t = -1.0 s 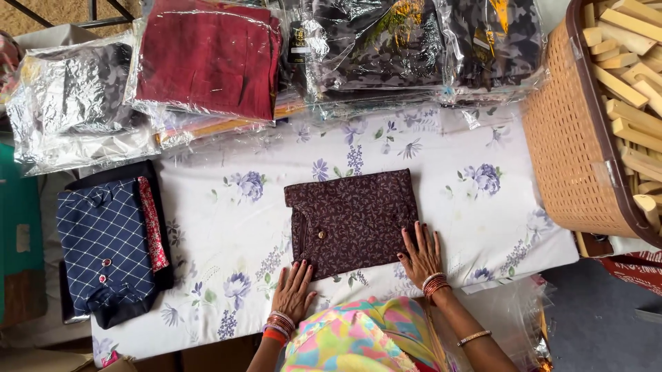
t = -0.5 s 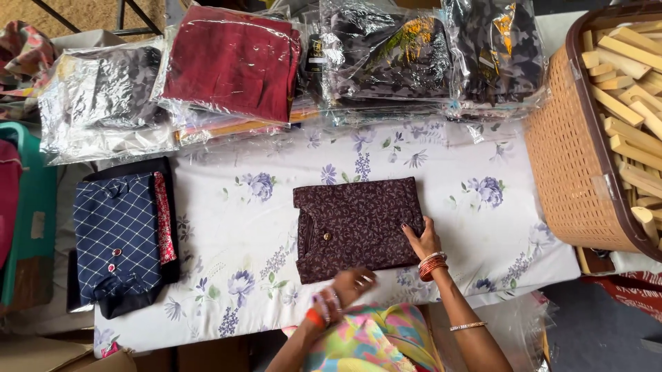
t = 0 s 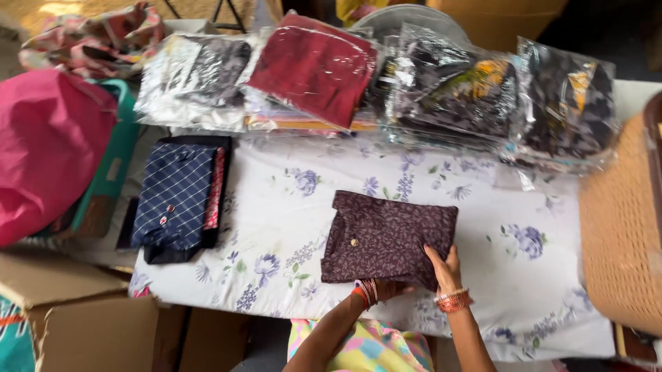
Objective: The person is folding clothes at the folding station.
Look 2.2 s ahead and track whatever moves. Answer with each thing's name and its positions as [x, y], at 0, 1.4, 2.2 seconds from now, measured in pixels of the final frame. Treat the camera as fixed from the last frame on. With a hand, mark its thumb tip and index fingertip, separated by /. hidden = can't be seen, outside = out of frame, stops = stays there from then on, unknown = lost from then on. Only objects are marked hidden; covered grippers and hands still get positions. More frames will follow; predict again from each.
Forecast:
folded dark maroon patterned garment: [389, 240] [168, 219] [159, 183]
left hand: [403, 278]/[421, 283] [106, 262]/[138, 234] [168, 252]/[182, 247]
right hand: [426, 247]/[438, 238] [184, 176]/[178, 158] [194, 253]/[175, 236]

